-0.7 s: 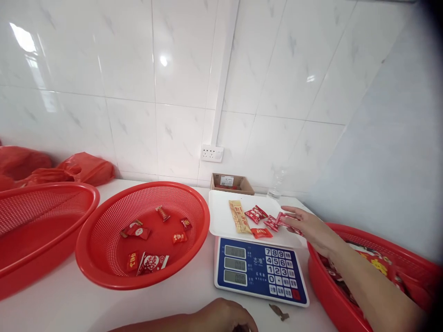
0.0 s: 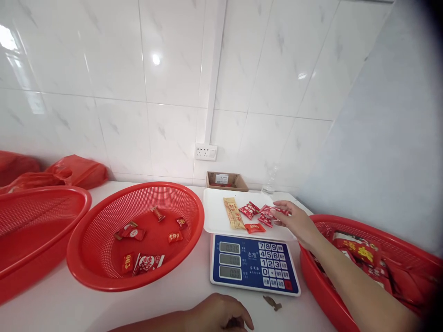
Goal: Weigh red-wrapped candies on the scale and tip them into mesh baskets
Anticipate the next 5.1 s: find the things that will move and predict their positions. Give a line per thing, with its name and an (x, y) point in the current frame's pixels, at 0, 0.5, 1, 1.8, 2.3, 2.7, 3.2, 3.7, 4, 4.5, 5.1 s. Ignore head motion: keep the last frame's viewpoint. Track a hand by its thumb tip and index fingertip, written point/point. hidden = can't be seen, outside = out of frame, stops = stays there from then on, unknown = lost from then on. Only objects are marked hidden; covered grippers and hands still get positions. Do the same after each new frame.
red candy with white dots: (266, 219) (255, 223) (252, 223) (250, 224) (252, 225) (246, 224) (251, 219) (255, 219) (257, 219) (260, 220) (277, 218)
red candy with white dots: (278, 211) (263, 215) hidden hidden hidden hidden hidden hidden (271, 211) (266, 208) (265, 206)
left hand: outside outside outside outside/(255, 330) outside outside/(258, 331) outside outside/(253, 330) (246, 331)/(251, 330) outside/(253, 330) (248, 331)/(252, 330)
right hand: (271, 208)/(272, 203) (261, 216)/(254, 211) (255, 223)/(246, 218) (253, 224)/(248, 215) (256, 216)/(252, 219) (251, 225)/(248, 219) (259, 215)/(252, 211) (255, 221)/(250, 217) (256, 234)/(248, 218) (259, 212)/(259, 203) (263, 210)/(260, 208)

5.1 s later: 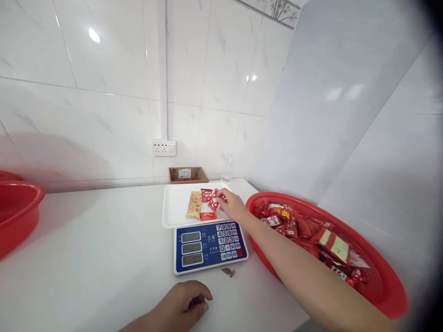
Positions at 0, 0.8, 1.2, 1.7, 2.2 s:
red candy with white dots: (213, 204) (206, 205) (208, 204) (204, 204) (198, 204)
right hand: (217, 198)/(215, 197) (208, 210)/(206, 203) (210, 209)/(213, 195) (199, 207)/(204, 193) (195, 203)/(198, 193)

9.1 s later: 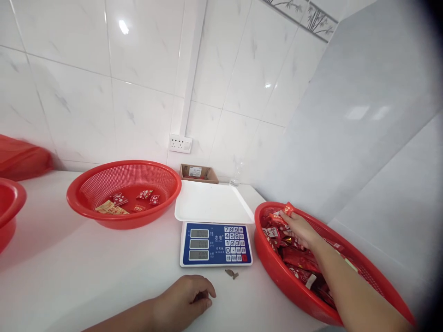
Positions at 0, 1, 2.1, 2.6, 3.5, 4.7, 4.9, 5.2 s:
small orange-red candy: (288, 209) (196, 211) (196, 211) (201, 204) stops
small dark red candy packet: (279, 219) (218, 200) hidden hidden (222, 201) stops
left hand: (210, 302)/(215, 300) (210, 310)/(218, 303) (210, 311)/(219, 302) (210, 310)/(218, 302) (210, 302)/(216, 301) (210, 308)/(218, 301) stops
right hand: (278, 211)/(277, 216) (215, 202)/(215, 195) (204, 206)/(203, 200) (203, 206)/(201, 197) (266, 235)/(263, 235) (231, 203)/(228, 204) (227, 211)/(227, 209) (226, 212)/(227, 210)

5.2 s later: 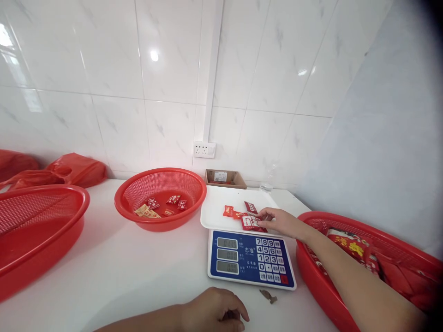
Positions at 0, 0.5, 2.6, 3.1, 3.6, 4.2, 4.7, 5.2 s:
red packet with white label: (253, 222) (251, 219) (263, 223) stops
dark red packet with white print: hidden hidden hidden hidden hidden (314, 219) (267, 208) (262, 206)
right hand: (257, 222)/(257, 219) (254, 217)/(251, 205) (318, 230)/(310, 235) unknown

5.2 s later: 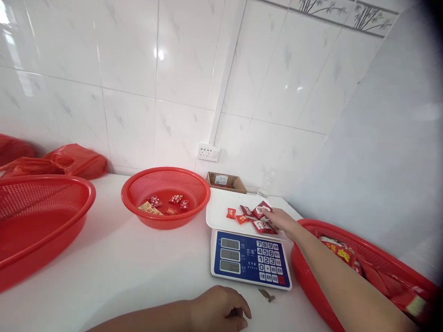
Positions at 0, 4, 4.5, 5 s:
red packet with white label: (263, 226) (263, 226) (263, 226) (252, 225)
dark red packet with white print: (262, 210) (246, 214) stops
right hand: (261, 208)/(261, 215) (246, 204)/(240, 202) (252, 209)/(245, 203) (258, 228)/(248, 220)

